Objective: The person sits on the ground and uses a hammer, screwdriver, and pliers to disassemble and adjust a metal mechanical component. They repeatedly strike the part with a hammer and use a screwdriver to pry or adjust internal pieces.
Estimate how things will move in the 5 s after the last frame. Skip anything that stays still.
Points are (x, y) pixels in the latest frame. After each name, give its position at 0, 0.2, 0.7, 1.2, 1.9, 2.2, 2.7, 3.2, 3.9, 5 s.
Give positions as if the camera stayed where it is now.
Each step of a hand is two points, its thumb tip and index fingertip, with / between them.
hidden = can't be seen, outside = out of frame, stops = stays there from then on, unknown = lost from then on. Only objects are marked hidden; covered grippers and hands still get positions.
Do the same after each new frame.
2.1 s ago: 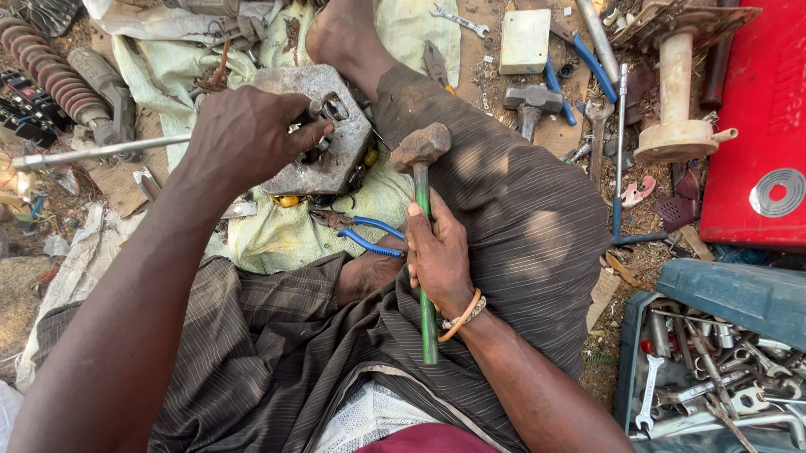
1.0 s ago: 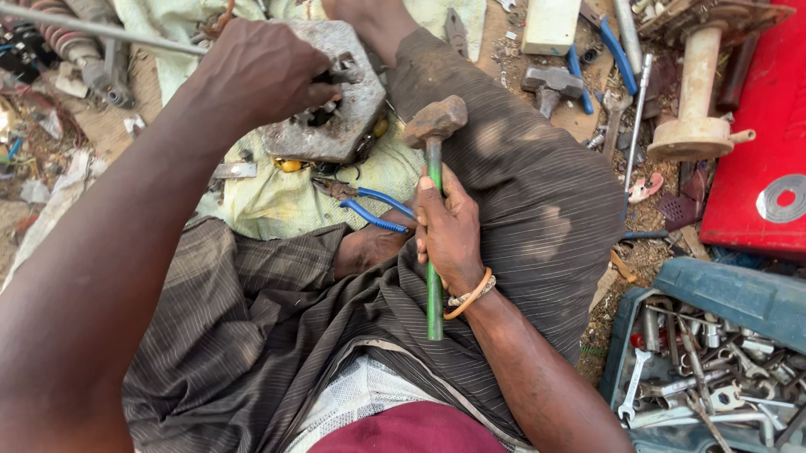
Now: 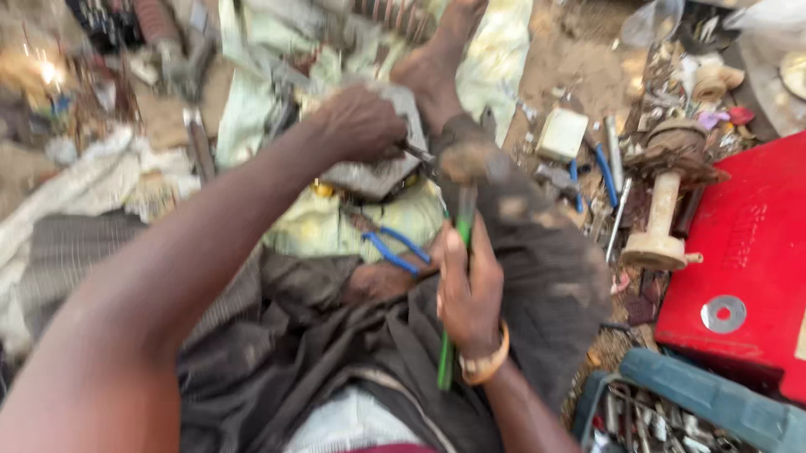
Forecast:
green-handled hammer: (462, 239) (483, 238) (485, 233) (505, 213) (496, 202) (517, 204) (556, 198) (534, 204) (567, 214) (364, 268)
T-handle socket wrench: (281, 76) (277, 80) (281, 77) (283, 72) (281, 78) (282, 79) (285, 81) (293, 89) (291, 76) (199, 193)
left hand: (397, 143)/(387, 129) (400, 130)/(384, 120) (400, 141)/(374, 130) (395, 141)/(372, 127) (392, 143)/(370, 131) (391, 140)/(363, 125) (390, 148)/(375, 134) (399, 149)/(383, 133) (393, 148)/(380, 134) (277, 165)/(276, 147)
right hand: (453, 227)/(448, 207) (476, 234)/(487, 205) (482, 228)/(486, 203) (498, 212)/(510, 182) (487, 200)/(495, 167) (508, 206)/(516, 175) (530, 212)/(562, 172) (514, 215)/(532, 180) (527, 208)/(566, 166) (441, 215)/(444, 206)

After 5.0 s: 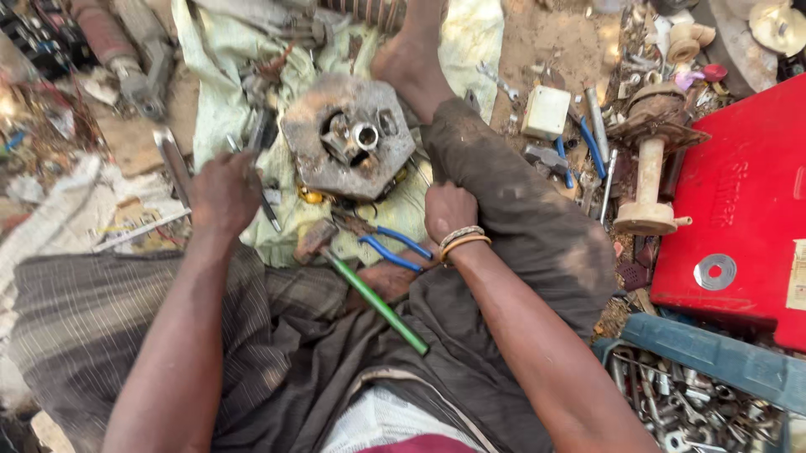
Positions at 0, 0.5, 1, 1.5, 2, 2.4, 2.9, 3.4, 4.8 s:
T-handle socket wrench: (176, 216) (197, 206) stops
green-handled screwdriver: hidden (442, 171) (422, 182) (414, 153) (419, 145) (416, 154) (423, 163) (427, 149) (422, 153)
left hand: (258, 176)/(254, 156) (312, 168)/(302, 140) (394, 140)/(364, 97) (391, 138)/(366, 100) (384, 140)/(369, 93) (385, 141)/(378, 104) (384, 152)/(371, 97) (391, 152)/(374, 103) (406, 141)/(384, 112)
right hand: (434, 210)/(436, 201) (435, 189)/(450, 179) (418, 194)/(423, 181) (415, 168)/(416, 158) (418, 150)/(417, 157) (424, 167)/(428, 150) (434, 165)/(431, 178) (425, 153)/(428, 154) (444, 185)/(441, 163)

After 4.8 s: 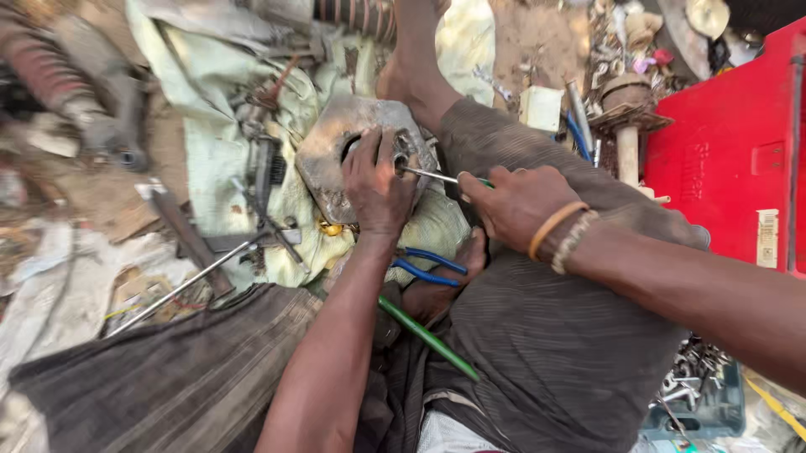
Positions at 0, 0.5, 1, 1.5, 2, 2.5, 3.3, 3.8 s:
green-handled screwdriver: (457, 181) (472, 197) (464, 201) (479, 205) (472, 191) (480, 191) (458, 195) (465, 191)
left hand: (419, 157)/(393, 126) (424, 163)/(396, 128) (418, 176)/(387, 131) (418, 176)/(379, 126) (409, 173)/(374, 128) (412, 170)/(373, 126) stops
right hand: (479, 212)/(470, 185) (483, 206)/(485, 203) (467, 213)/(463, 206) (483, 221)/(487, 199) (486, 204)/(502, 194) (494, 211)/(500, 194) (467, 203)/(478, 196) (475, 190)/(465, 203)

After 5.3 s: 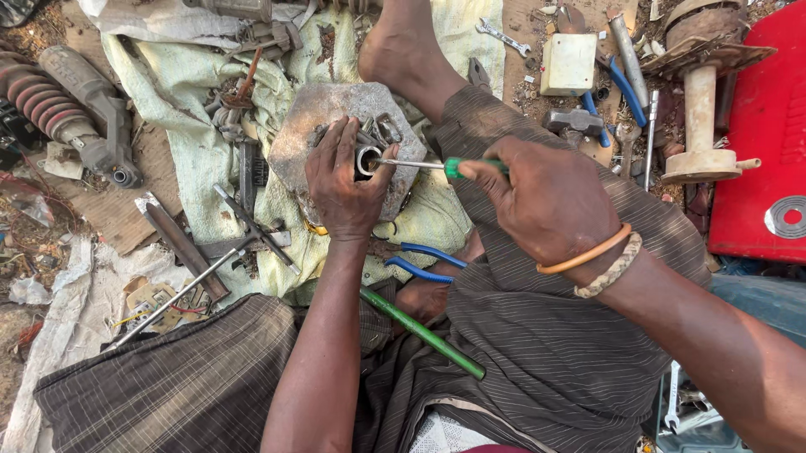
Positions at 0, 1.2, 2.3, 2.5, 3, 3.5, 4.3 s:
green-handled screwdriver: (443, 166) (434, 168) (458, 195) (448, 190) (434, 180) (449, 174) (456, 171)
left hand: (397, 150)/(353, 120) (392, 151)/(349, 121) (389, 149)/(346, 119) (389, 148)/(343, 118) (393, 150)/(346, 118) (401, 147)/(362, 116) (407, 164)/(374, 133)
right hand: (473, 180)/(488, 168) (444, 190)/(461, 160) (477, 213)/(483, 190) (468, 212)/(473, 193) (456, 194)/(450, 173) (454, 189)/(462, 170) (494, 210)/(461, 175)

